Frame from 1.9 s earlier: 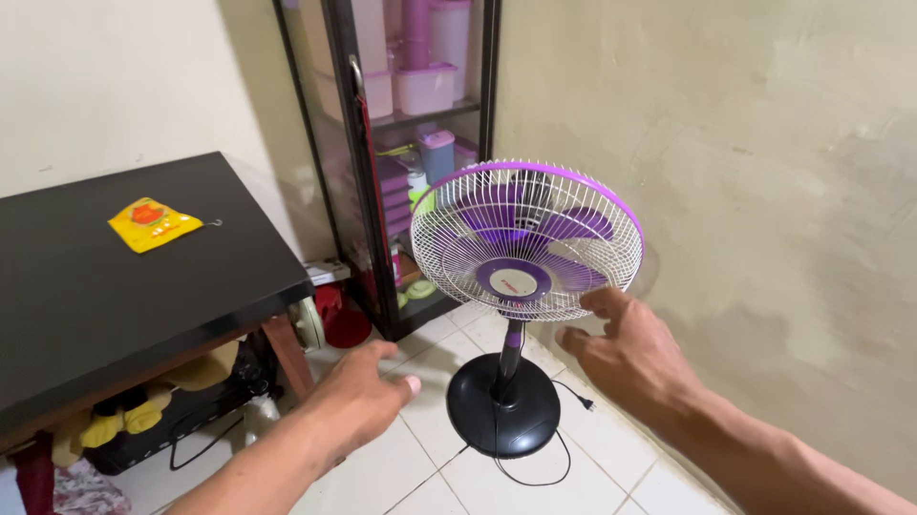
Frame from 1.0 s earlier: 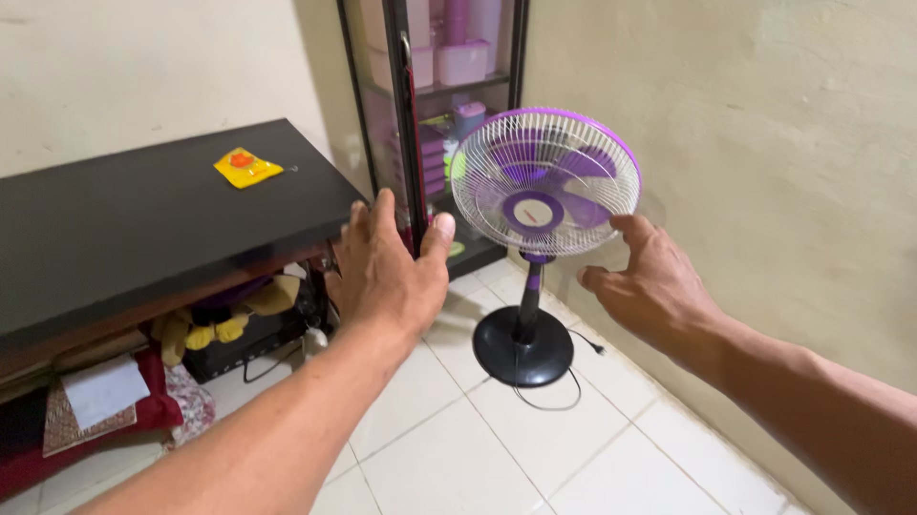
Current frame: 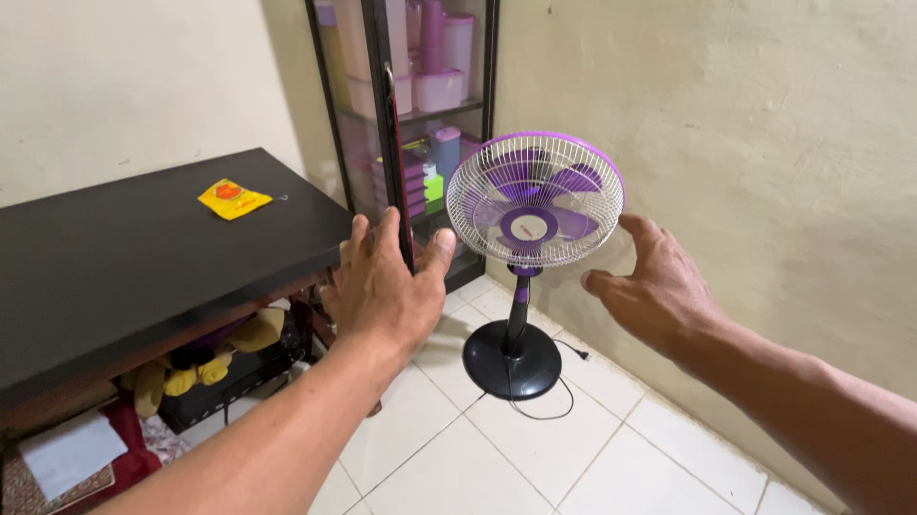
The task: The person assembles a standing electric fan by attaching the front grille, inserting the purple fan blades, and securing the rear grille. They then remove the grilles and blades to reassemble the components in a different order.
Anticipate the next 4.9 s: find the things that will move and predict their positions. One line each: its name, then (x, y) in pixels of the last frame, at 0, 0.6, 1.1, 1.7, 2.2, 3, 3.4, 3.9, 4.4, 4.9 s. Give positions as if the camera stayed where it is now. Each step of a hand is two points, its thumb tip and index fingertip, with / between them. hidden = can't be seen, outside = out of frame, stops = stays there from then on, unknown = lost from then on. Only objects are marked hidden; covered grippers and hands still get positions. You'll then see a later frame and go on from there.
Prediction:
white front grille with purple hub: (529, 223) (529, 223) (529, 223) (529, 223) (516, 221) (511, 225) (514, 222) (508, 215) (515, 240) (518, 244)
purple grille rim ring: (539, 136) (539, 136) (539, 136) (539, 136) (507, 148) (506, 164) (509, 163) (503, 161) (502, 191) (528, 207)
left hand: (450, 235)/(387, 209) (477, 221)/(424, 193) (491, 183)/(444, 169) (495, 162)/(468, 167) (491, 169)/(481, 172) (487, 182)/(478, 184) (483, 183)/(474, 186) (485, 174)/(476, 179) (497, 199)/(486, 206) (477, 203)/(483, 216)
right hand: (584, 279)/(621, 217) (593, 252)/(633, 203) (606, 183)/(633, 157) (551, 169)/(554, 141) (533, 175)/(544, 148) (531, 191)/(545, 171) (550, 172)/(555, 165) (546, 201)/(553, 171) (553, 221)/(560, 198) (554, 245)/(565, 234)

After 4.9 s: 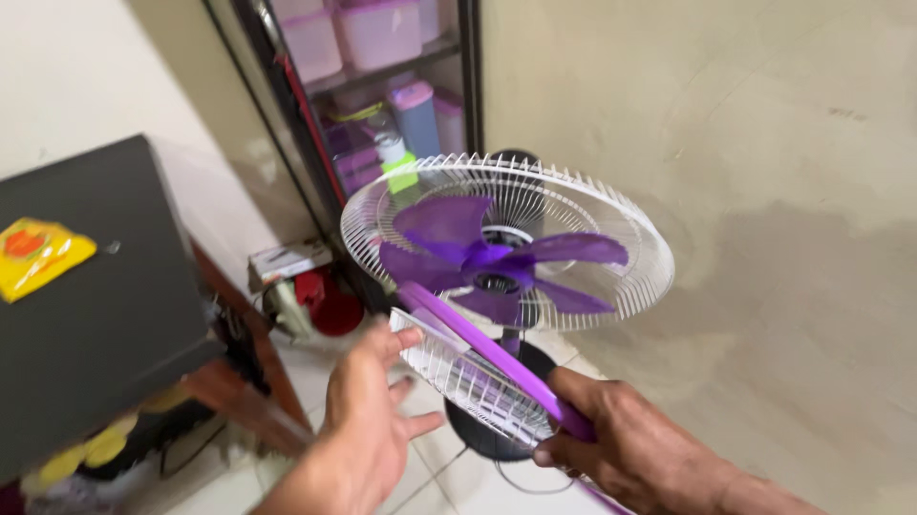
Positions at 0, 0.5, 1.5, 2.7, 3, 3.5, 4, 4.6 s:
white front grille with purple hub: (480, 389) (494, 440) (490, 486) (419, 505) (419, 479) stops
purple grille rim ring: (494, 355) (470, 449) (386, 479) (418, 496) (418, 445) stops
purple fan blade propeller: (494, 262) (494, 262) (494, 262) (494, 262) (494, 262) (494, 262) (440, 367) (469, 347)
black blade cap nut: (494, 283) (494, 283) (494, 283) (494, 283) (494, 283) (494, 283) (534, 354) (540, 351)
left hand: (393, 324)/(414, 331) (419, 418)/(427, 415) (406, 485)/(413, 478) outside/(437, 514) (431, 489)/(435, 462) (452, 367)/(423, 333) (467, 348)/(464, 309) (493, 332)/(486, 356)
right hand: (541, 453)/(569, 425) (530, 511)/(562, 466) outside/(518, 514) outside (469, 487)/(471, 486) (500, 388)/(501, 402) (521, 359)/(512, 367) (528, 353)/(525, 354)

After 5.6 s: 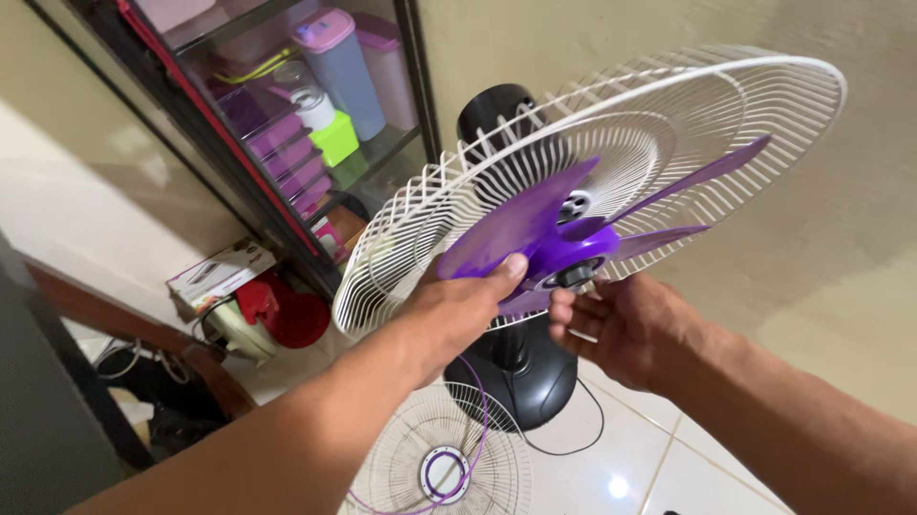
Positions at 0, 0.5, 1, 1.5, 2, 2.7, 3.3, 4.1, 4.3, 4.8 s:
purple fan blade propeller: (570, 246) (585, 240) (582, 241) (582, 239) (583, 242) (579, 243) (584, 250) (589, 250) (594, 252) (623, 332)
black blade cap nut: (575, 275) (585, 268) (585, 269) (585, 269) (586, 272) (584, 277) (585, 288) (590, 286) (601, 286) (630, 366)
white wire rear grille: (577, 197) (577, 197) (577, 197) (577, 197) (577, 197) (577, 197) (577, 197) (575, 207) (573, 209) (538, 204)
left hand: (524, 258)/(517, 270) (535, 250)/(523, 267) (534, 250)/(521, 255) (530, 250)/(518, 257) (533, 250)/(515, 254) (530, 251)/(530, 272) (551, 285)/(554, 287) (376, 200)/(385, 197) (381, 200)/(386, 197) (346, 188)/(370, 177)
right hand: (598, 272)/(584, 281) (618, 263)/(607, 274) (618, 261)/(600, 273) (618, 266)/(600, 285) (615, 267)/(594, 275) (615, 256)/(585, 277) (655, 221)/(576, 256) (640, 228)/(578, 234) (644, 228)/(595, 234) (677, 312)/(616, 325)

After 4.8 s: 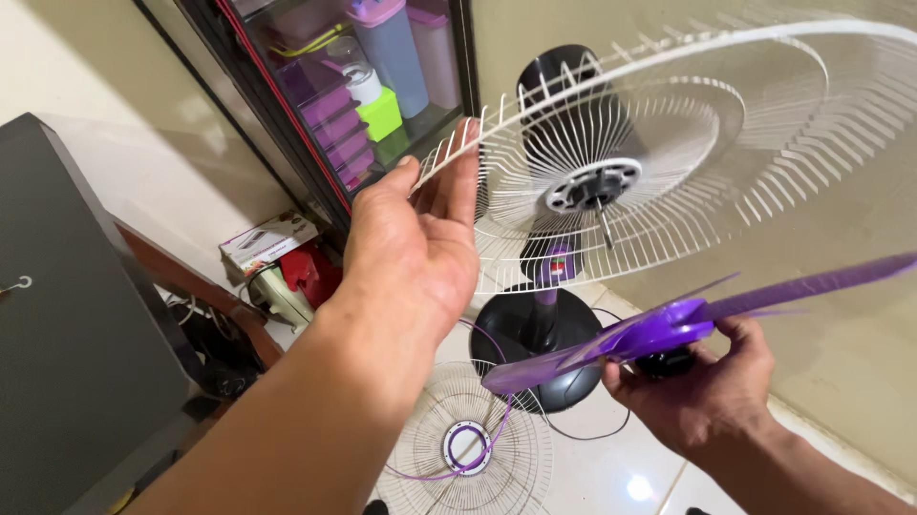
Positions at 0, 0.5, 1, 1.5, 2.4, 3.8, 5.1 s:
purple fan blade propeller: (659, 329) (702, 335) (716, 416) (705, 437) (580, 437) (618, 444) (618, 444)
black blade cap nut: (663, 362) (717, 368) (728, 428) (735, 416) (620, 415) (614, 435) (614, 435)
white wire rear grille: (592, 186) (685, 238) (685, 238) (685, 238) (685, 238) (685, 238) (637, 275)
black grille lock nut: (595, 190) (595, 190) (595, 190) (595, 190) (595, 190) (595, 190) (630, 271)
left hand: (406, 158)/(428, 150) (403, 278)/(448, 282) (580, 425)/(601, 427) (580, 463)/(583, 455) (544, 446)/(544, 449) (570, 396)/(558, 400) (496, 275)/(482, 258)
right hand: (720, 313)/(654, 320) (760, 307)/(687, 329) (729, 357)/(686, 386) (727, 391)/(716, 413) (608, 414)/(614, 417) (638, 359)/(623, 353) (620, 262)/(614, 276)

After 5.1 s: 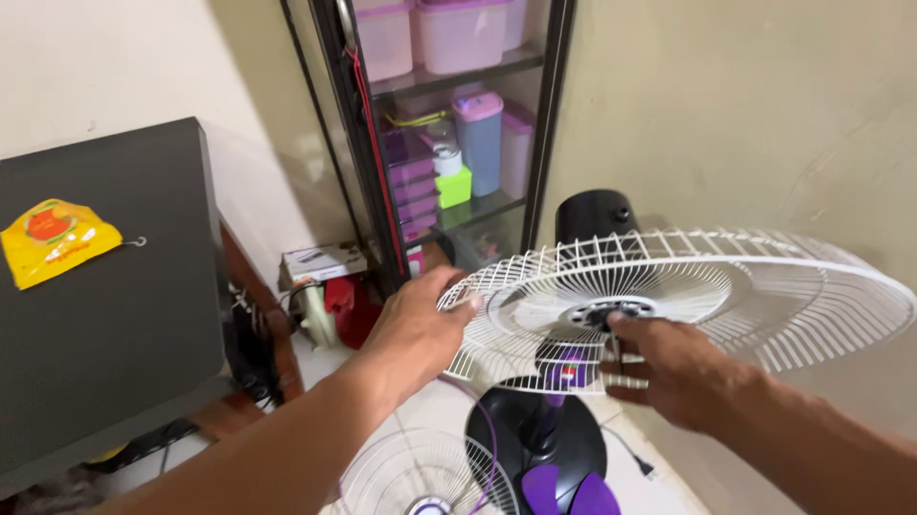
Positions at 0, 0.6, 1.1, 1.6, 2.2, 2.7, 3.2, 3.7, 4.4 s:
white wire rear grille: (613, 310) (621, 312) (616, 308) (630, 317) (614, 314) stops
black grille lock nut: (613, 318) (627, 318) (618, 314) (633, 324) (615, 322) stops
left hand: (472, 298)/(464, 282) (440, 333)/(456, 274) (438, 326)/(455, 286) (444, 333)/(455, 280) (452, 313)/(454, 287) (457, 296)/(444, 273) (458, 295)/(445, 275) (460, 303)/(448, 285) (463, 299)/(431, 281)
right hand: (612, 321)/(604, 337) (610, 324)/(649, 314) (610, 319)/(637, 319) (612, 327)/(622, 335) (615, 330)/(616, 329) (657, 326)/(628, 347) (650, 324)/(628, 330) (648, 332)/(627, 344) (638, 325)/(628, 336)

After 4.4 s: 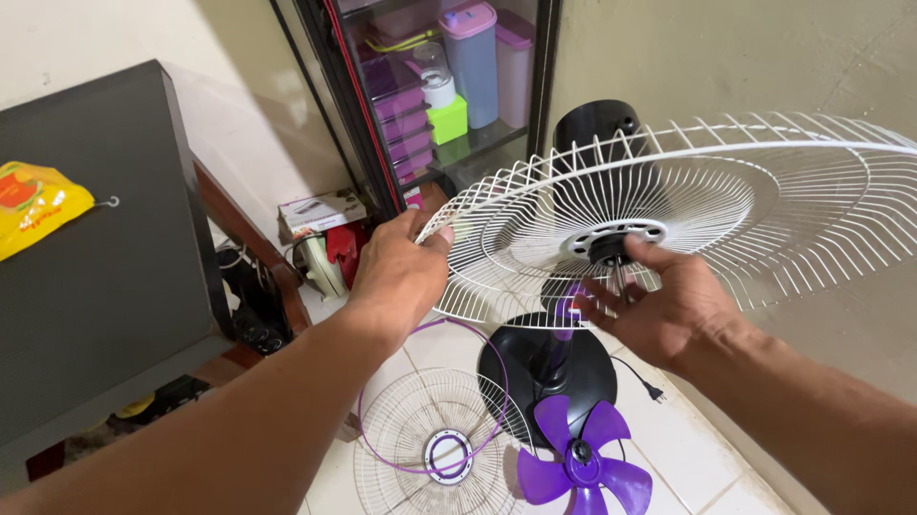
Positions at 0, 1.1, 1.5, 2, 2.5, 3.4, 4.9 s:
white wire rear grille: (616, 239) (617, 240) (636, 331) (747, 414) (704, 462) (616, 461) outside
black grille lock nut: (613, 249) (620, 277) (651, 356) (769, 422) (789, 482) (634, 461) outside
left hand: (444, 226)/(411, 210) (438, 243)/(431, 231) (476, 348)/(487, 329) (600, 449)/(589, 437) (640, 459)/(630, 486) (569, 468)/(556, 478) (730, 246)/(631, 205)
right hand: (637, 245)/(626, 258) (634, 254)/(614, 263) (671, 331)/(639, 339) (755, 393)/(744, 408) (777, 453)/(768, 467) (635, 460)/(633, 460) (822, 161)/(782, 170)

